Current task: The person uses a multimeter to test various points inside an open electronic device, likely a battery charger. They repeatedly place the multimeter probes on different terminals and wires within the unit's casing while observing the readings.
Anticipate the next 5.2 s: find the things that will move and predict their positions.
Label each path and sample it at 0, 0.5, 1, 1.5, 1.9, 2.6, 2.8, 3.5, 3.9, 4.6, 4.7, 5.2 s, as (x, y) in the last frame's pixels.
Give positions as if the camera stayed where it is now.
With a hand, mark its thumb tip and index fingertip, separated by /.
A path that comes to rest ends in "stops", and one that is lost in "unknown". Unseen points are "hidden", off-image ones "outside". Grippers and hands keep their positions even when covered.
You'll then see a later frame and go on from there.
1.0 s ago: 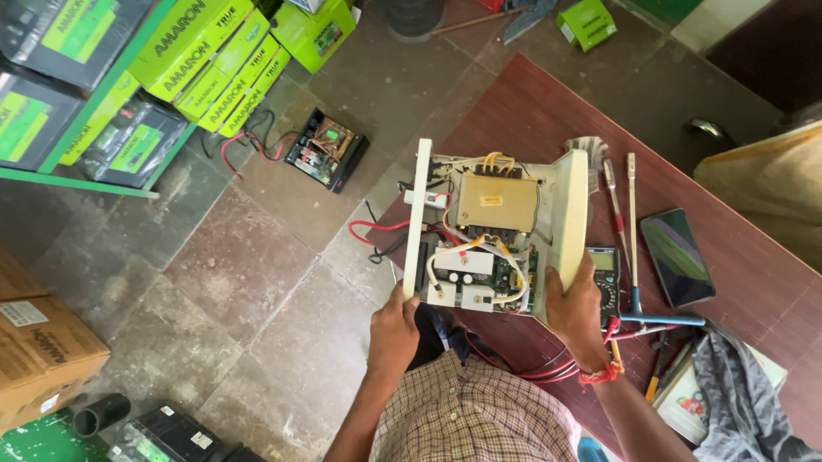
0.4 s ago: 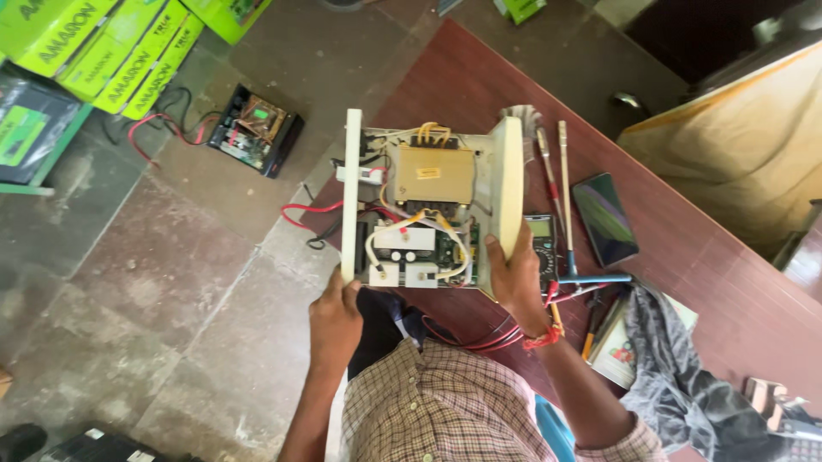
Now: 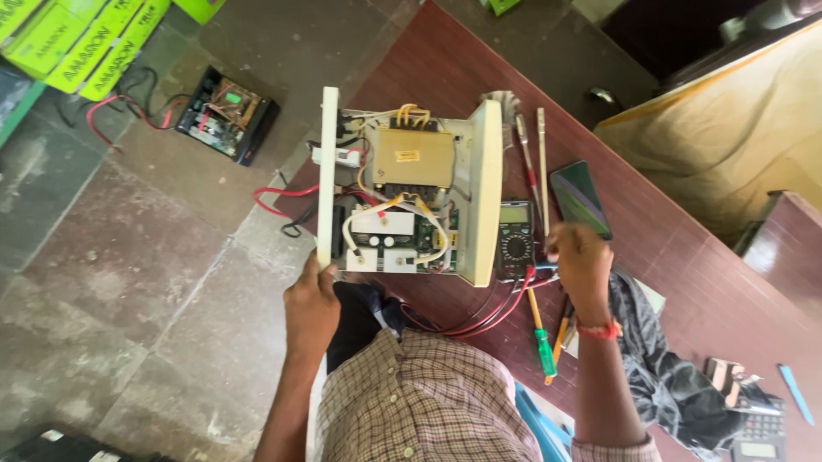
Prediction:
black digital multimeter with test leads: (515, 240) (515, 240) (515, 240) (515, 238) (463, 291) (411, 323) (405, 325) (395, 323) (386, 316) stops
left hand: (331, 266)/(324, 246) (336, 264)/(334, 256) (333, 261)/(330, 258) (338, 280)/(317, 260) (444, 333)/(438, 306) (356, 334)/(362, 313) (385, 329)/(387, 305) (331, 307)/(348, 292) (358, 317)/(361, 293) (393, 335)/(373, 297) stops
right hand: (566, 232)/(555, 235) (538, 324)/(544, 313) (537, 320)/(545, 316) (497, 256)/(547, 222) (473, 341)/(499, 268) (402, 369)/(437, 284) (400, 376)/(432, 286) (392, 366)/(425, 289) (410, 335)/(427, 319) (415, 334)/(423, 327) stops

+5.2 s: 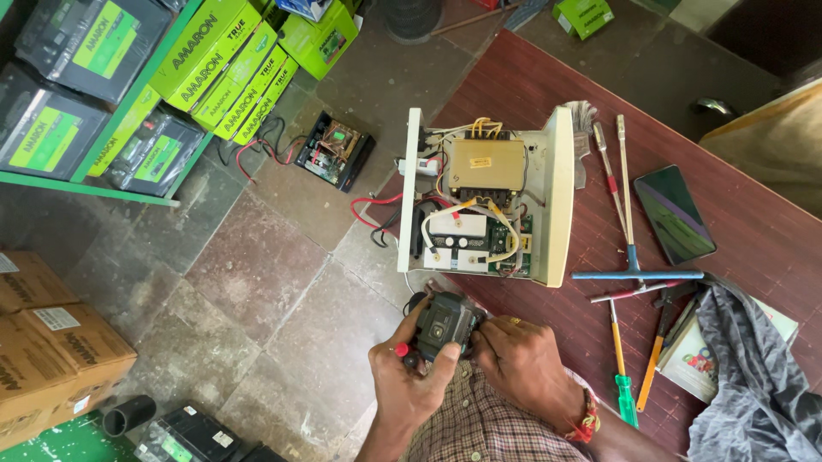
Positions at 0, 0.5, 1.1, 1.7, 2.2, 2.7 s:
left hand: (454, 342)/(432, 300) (455, 343)/(431, 298) (449, 322)/(428, 287) (443, 297)/(439, 288) (432, 294)/(439, 296) (420, 286)/(435, 292)
right hand: (481, 338)/(485, 335) (480, 333)/(488, 342) (475, 341)/(481, 328) (468, 341)/(474, 329) (452, 373)/(486, 289) (471, 347)/(478, 321)

